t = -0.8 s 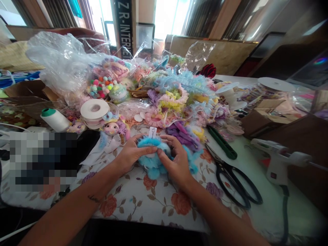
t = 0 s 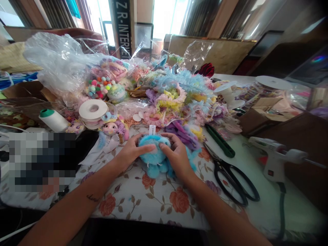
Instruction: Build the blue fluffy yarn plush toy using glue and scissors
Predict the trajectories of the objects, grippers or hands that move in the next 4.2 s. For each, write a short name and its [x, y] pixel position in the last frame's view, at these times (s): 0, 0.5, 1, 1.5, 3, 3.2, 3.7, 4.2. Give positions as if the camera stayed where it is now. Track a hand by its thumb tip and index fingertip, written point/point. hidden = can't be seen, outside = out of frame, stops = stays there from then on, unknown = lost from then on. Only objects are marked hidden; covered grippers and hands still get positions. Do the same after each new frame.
blue fluffy yarn plush toy: [154, 154] [155, 158] [155, 159] [154, 159] [143, 144] [141, 143] [144, 143] [145, 144]
black-handled scissors: [228, 173] [228, 173] [228, 173] [228, 173] [246, 172] [169, 172] [168, 162] [168, 162]
left hand: [154, 142]/[153, 136] [153, 141]/[157, 141] [158, 149]/[157, 141] [155, 143]/[157, 142] [141, 127]/[137, 128] [138, 125]/[135, 126] [140, 126]/[137, 126] [141, 128]/[139, 127]
right hand: [159, 143]/[160, 136] [154, 144]/[158, 137] [156, 143]/[158, 140] [156, 143]/[158, 141] [235, 184]/[227, 176] [179, 167]/[168, 184] [167, 156]/[168, 179] [166, 157]/[167, 177]

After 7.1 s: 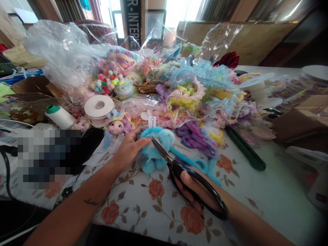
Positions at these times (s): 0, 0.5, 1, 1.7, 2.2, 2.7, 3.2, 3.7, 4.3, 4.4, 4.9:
black-handled scissors: hidden hidden [185, 178] [188, 177] [192, 173] [193, 172] [183, 172] stops
left hand: [153, 137]/[152, 127] [154, 137]/[154, 129] [154, 137]/[153, 127] [157, 143]/[157, 132] [155, 139]/[152, 130] [149, 133]/[151, 133] [151, 132]/[151, 123] [152, 133]/[149, 122] [150, 137]/[149, 124] stops

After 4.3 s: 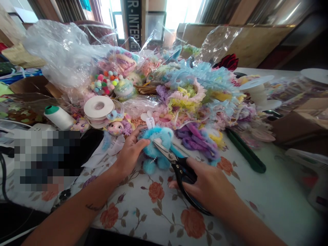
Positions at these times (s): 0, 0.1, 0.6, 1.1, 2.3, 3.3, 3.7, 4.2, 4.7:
black-handled scissors: [183, 173] [184, 173] [183, 173] [183, 172] [182, 172] [181, 169] stops
left hand: [150, 138]/[149, 125] [150, 138]/[149, 126] [152, 139]/[150, 127] [151, 138]/[149, 127] [153, 139]/[150, 129] [152, 138]/[148, 129] [155, 138]/[148, 132] stops
right hand: [177, 176]/[187, 176] [174, 174]/[187, 177] [171, 174]/[187, 178] [172, 175]/[187, 179] [178, 174]/[186, 177] [177, 172]/[189, 173] [182, 171]/[187, 174] [178, 168]/[184, 168] [183, 170]/[186, 171]

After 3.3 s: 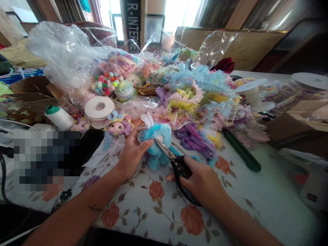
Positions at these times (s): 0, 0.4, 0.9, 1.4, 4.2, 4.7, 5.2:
blue fluffy yarn plush toy: [157, 145] [157, 146] [158, 147] [159, 147] [160, 149] stops
black-handled scissors: [180, 168] [180, 167] [178, 166] [179, 166] [189, 181] [190, 182] [189, 180]
left hand: [152, 138]/[148, 130] [155, 138]/[148, 132] [156, 139]/[149, 133] [156, 140]/[148, 132] [154, 135]/[151, 132] stops
right hand: [176, 171]/[188, 172] [181, 171]/[186, 173] [178, 168]/[183, 167] [182, 170]/[185, 170] [190, 164]/[188, 202] [183, 164]/[191, 198] [186, 159]/[187, 195]

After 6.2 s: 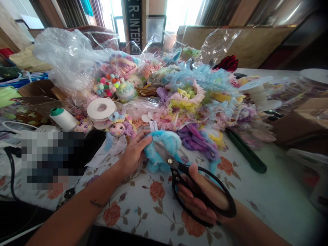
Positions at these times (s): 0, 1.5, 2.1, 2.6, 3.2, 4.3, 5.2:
black-handled scissors: [189, 181] [188, 182] [188, 182] [188, 182] [187, 181] [188, 182] [219, 168]
right hand: [184, 160]/[190, 197] [187, 156]/[191, 197] [187, 154]/[190, 198] [182, 160]/[189, 197] [186, 156]/[188, 195] [187, 155]/[189, 197] [233, 151]/[215, 189]

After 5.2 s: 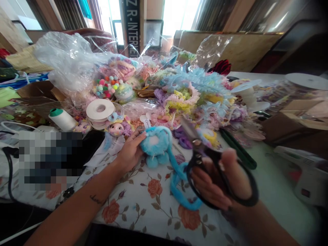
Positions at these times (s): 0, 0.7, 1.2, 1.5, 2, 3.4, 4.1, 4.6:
blue fluffy yarn plush toy: [155, 146] [153, 143] [162, 153] [164, 156] [167, 158] [168, 157] [176, 151] [178, 149]
black-handled scissors: [210, 163] [250, 180] [243, 174] stops
left hand: [148, 132]/[147, 131] [145, 133]/[144, 130] [155, 137]/[154, 135] [157, 141]/[156, 134] [155, 144]/[158, 143] [158, 143]/[160, 145] [138, 130]/[138, 128] [145, 138]/[145, 141]
right hand: [223, 147]/[207, 183] [239, 176]/[252, 190] [172, 149]/[181, 131] [163, 153]/[167, 139] [168, 152]/[175, 139] [167, 151]/[175, 140] [180, 143]/[181, 141] [183, 143]/[183, 140]

